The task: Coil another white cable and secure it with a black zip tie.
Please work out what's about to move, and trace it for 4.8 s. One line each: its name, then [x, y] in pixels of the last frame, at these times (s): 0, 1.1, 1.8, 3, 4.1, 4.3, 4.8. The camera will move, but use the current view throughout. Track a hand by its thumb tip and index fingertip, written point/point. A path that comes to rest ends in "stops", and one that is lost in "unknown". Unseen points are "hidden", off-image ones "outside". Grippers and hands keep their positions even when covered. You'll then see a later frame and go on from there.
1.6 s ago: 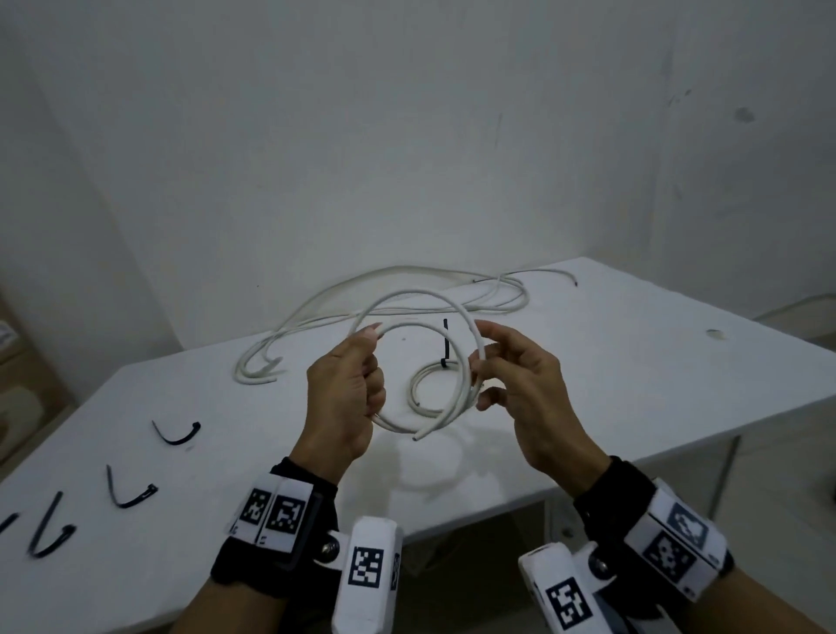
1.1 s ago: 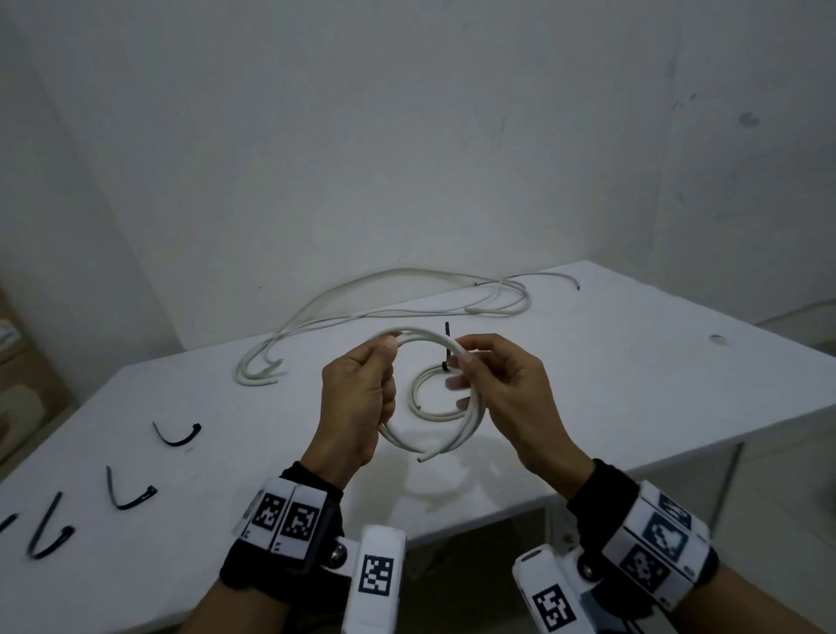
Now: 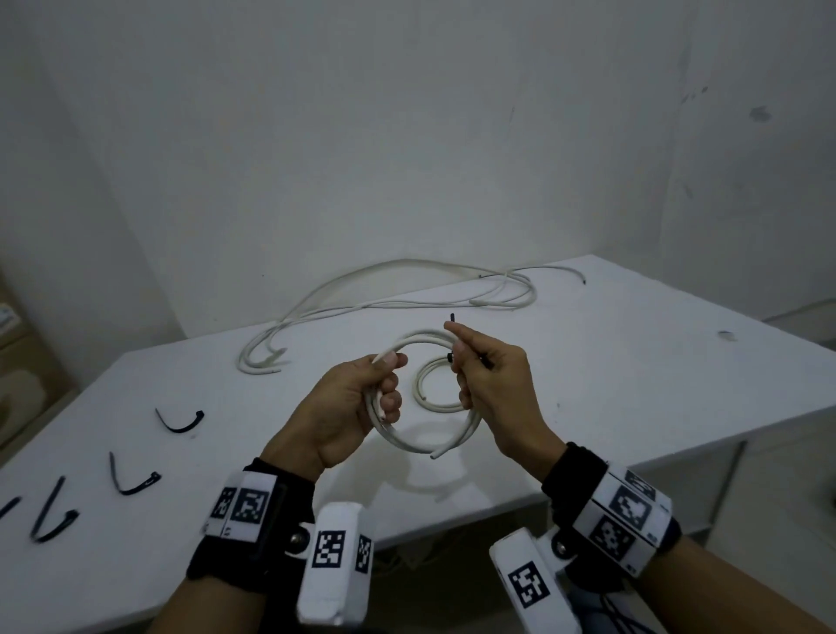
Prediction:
short white cable: [421, 392] [131, 504] [144, 456] [536, 373] [409, 394] [409, 396] [422, 395]
black zip tie: [179, 429] [179, 429] [203, 418] [513, 283] [420, 352] [421, 357] [432, 352]
left hand: [394, 356]/[408, 364] [103, 438]/[83, 462] [109, 400]/[85, 421] [511, 300]/[529, 295] [396, 345]/[399, 353] [396, 345]/[397, 354] [407, 346]/[411, 355]
right hand: [456, 343]/[444, 322] [146, 412]/[145, 421] [214, 402]/[226, 405] [537, 325]/[542, 312] [404, 326]/[394, 315] [404, 331]/[394, 320] [423, 326]/[414, 315]

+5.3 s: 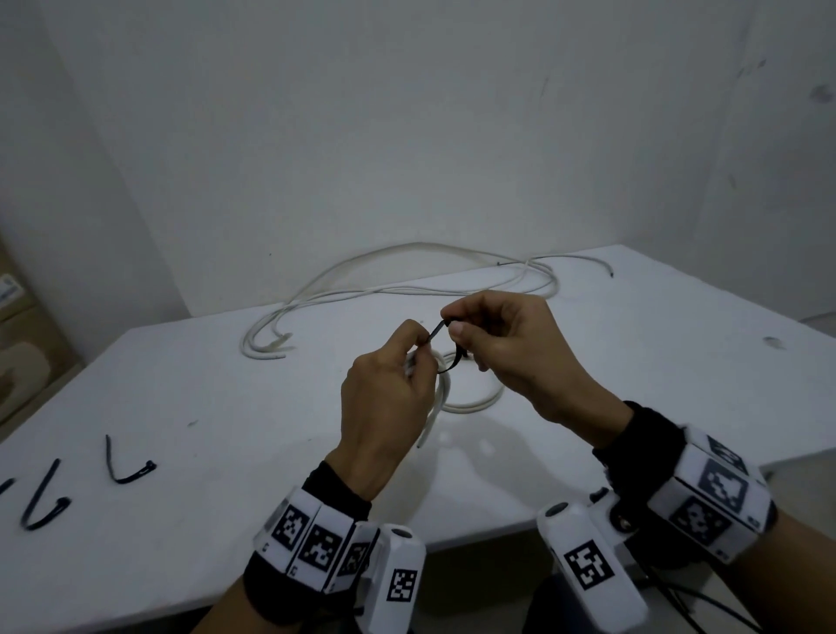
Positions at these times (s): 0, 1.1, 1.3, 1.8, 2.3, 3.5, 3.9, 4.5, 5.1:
short white cable: [436, 396] [455, 406] [453, 427] [463, 456] [475, 447] [453, 374] [451, 370] [461, 362] [460, 369]
black zip tie: [452, 350] [467, 361] [461, 370] [463, 353] [461, 339] [437, 290] [439, 288] [453, 295] [444, 302]
left hand: [423, 345]/[430, 348] [455, 346]/[458, 354] [456, 341]/[462, 344] [457, 370]/[460, 376] [465, 356]/[468, 379] [451, 392]/[434, 375] [442, 393]/[426, 371] [449, 376]/[443, 369] [436, 363]/[437, 376]
right hand: [451, 324]/[441, 316] [464, 342]/[455, 328] [460, 340]/[462, 341] [451, 301]/[460, 307] [454, 280]/[459, 288] [488, 365]/[489, 375] [486, 365]/[488, 366] [487, 356]/[493, 363] [492, 361]/[494, 364]

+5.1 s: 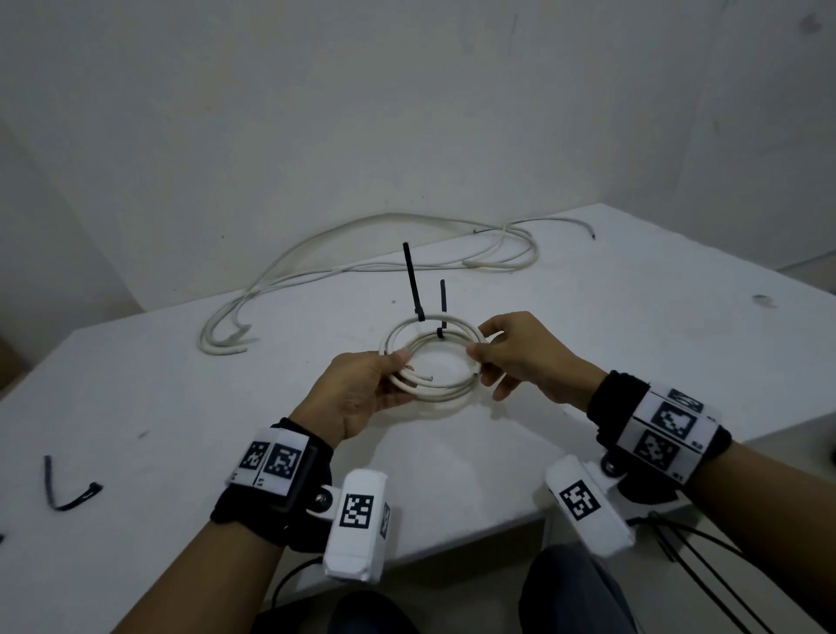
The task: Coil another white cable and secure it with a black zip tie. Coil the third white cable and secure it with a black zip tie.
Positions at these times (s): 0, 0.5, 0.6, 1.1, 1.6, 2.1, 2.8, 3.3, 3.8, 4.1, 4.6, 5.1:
black zip tie: [413, 281] [412, 289] [412, 302] [411, 300] stops
white cable with stripped tip: [372, 268] [372, 268] [372, 268] [372, 268] [372, 268] [372, 268] [386, 113] [331, 31] [341, 56] [350, 197] [294, 253] [312, 229]
left hand: [406, 351]/[408, 366] [415, 356]/[398, 373] [419, 361]/[400, 373] [419, 356]/[390, 359] [374, 305]/[379, 309] [385, 273]/[382, 272] [368, 148]/[369, 175] [260, 54]/[249, 82] [334, 177]/[347, 211] [298, 198]/[331, 243] [227, 273]/[260, 297] [308, 294]/[329, 318]
right hand: [467, 345]/[471, 347] [470, 344]/[474, 351] [472, 348]/[478, 353] [461, 338]/[478, 339] [471, 303]/[477, 309] [456, 263]/[460, 256] [419, 102]/[419, 105] [530, 168]/[548, 193] [457, 202]/[480, 253] [441, 313]/[471, 343] [484, 340]/[506, 362] [450, 223]/[444, 241]

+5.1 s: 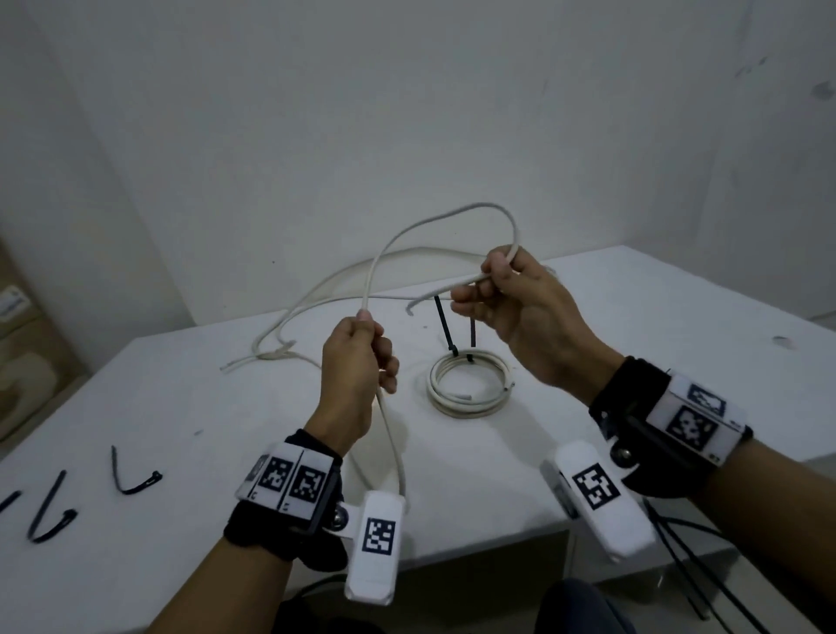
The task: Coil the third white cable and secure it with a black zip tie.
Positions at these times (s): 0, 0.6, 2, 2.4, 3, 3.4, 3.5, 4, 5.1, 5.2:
white cable with stripped tip: [381, 255] [431, 373] [416, 385] [423, 376] [431, 355] [426, 361] [416, 363] [408, 369] [336, 336] [345, 353]
left hand: [363, 311]/[380, 333] [390, 306]/[405, 333] [368, 322]/[378, 333] [366, 347]/[375, 344] [370, 294]/[385, 306] [371, 341]/[394, 328] [365, 330]/[392, 314] [366, 316]/[374, 316] [277, 299]/[274, 301] [284, 310]/[279, 322]
right hand: [491, 256]/[486, 270] [461, 320]/[482, 272] [436, 311]/[455, 322] [438, 304]/[455, 317] [434, 283]/[452, 295] [430, 292]/[450, 305] [417, 298]/[439, 310] [410, 330]/[439, 336] [393, 381]/[408, 388] [394, 373]/[410, 352]

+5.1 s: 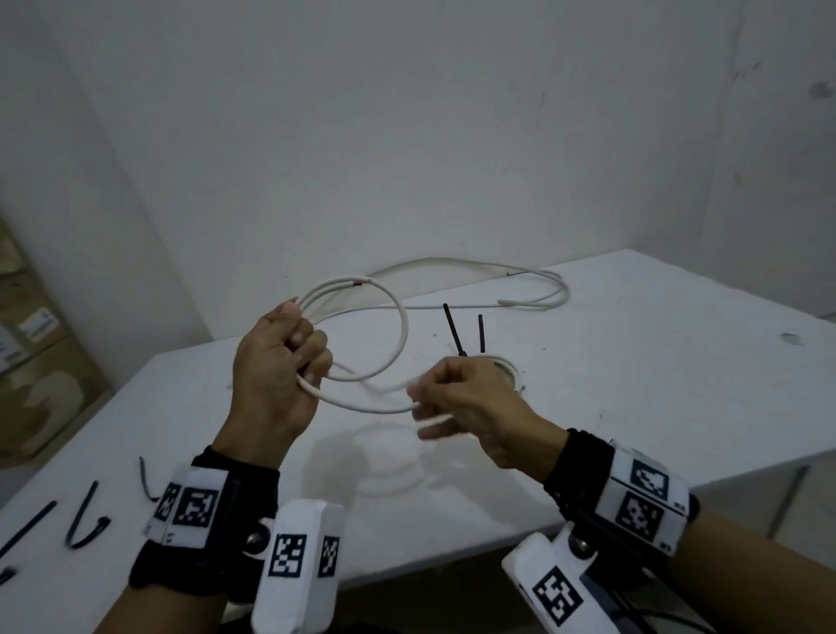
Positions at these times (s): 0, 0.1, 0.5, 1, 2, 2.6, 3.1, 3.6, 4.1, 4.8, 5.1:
white cable with stripped tip: [353, 342] [362, 358] [372, 395] [395, 401] [420, 392] [403, 368] [365, 317] [360, 361] [364, 384] [371, 388] [390, 385]
left hand: [297, 310]/[295, 312] [304, 320]/[300, 331] [322, 361]/[326, 366] [344, 366]/[356, 364] [385, 346]/[399, 352] [367, 320]/[384, 330] [310, 272]/[317, 293] [295, 317]/[307, 336] [309, 346]/[319, 363] [328, 344]/[329, 344] [334, 340]/[345, 341]
right hand: [408, 384]/[422, 390] [408, 377]/[423, 356] [408, 362]/[392, 335] [418, 370]/[407, 359] [407, 344]/[405, 340] [392, 307]/[394, 321] [420, 293]/[433, 316] [385, 413]/[369, 389] [408, 367]/[383, 335] [407, 342]/[387, 340] [414, 340]/[390, 313]

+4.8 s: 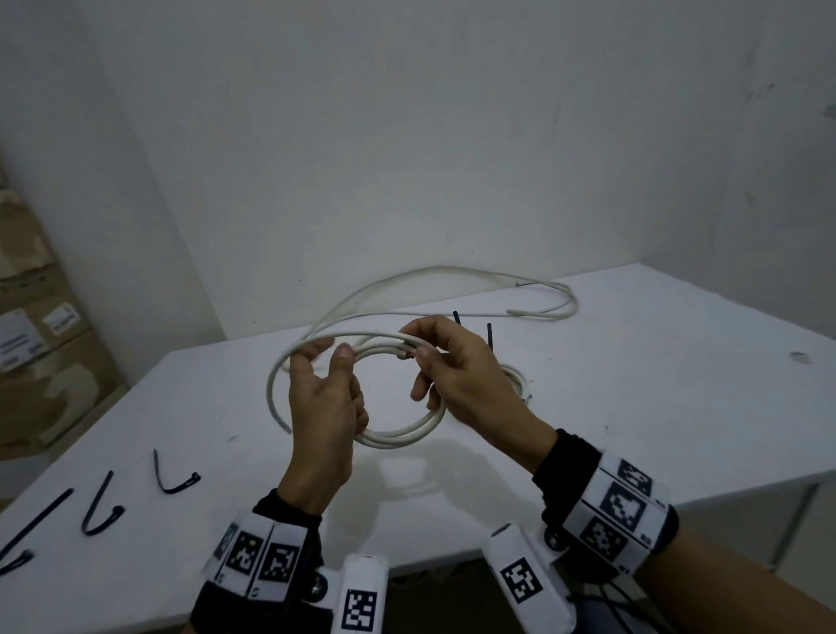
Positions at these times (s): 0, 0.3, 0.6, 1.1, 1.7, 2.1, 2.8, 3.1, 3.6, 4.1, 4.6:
white cable with stripped tip: [383, 390] [401, 387] [408, 388] [413, 394] [415, 399] [412, 387] [402, 407] [408, 405] [411, 371] [409, 385] [401, 413]
left hand: [343, 345]/[344, 345] [349, 342]/[359, 343] [360, 340]/[375, 328] [387, 341]/[397, 352] [395, 350]/[402, 347] [385, 363]/[395, 369] [383, 348]/[391, 375] [387, 336]/[395, 366] [361, 361]/[391, 376] [357, 381]/[391, 378] [365, 363]/[385, 376]
right hand: [419, 346]/[400, 343] [426, 344]/[404, 318] [432, 343]/[411, 324] [405, 365]/[411, 353] [399, 344]/[408, 361] [409, 335]/[416, 352] [399, 348]/[399, 354] [396, 344]/[408, 366] [428, 316]/[425, 334] [423, 326]/[422, 343] [398, 364]/[405, 364]

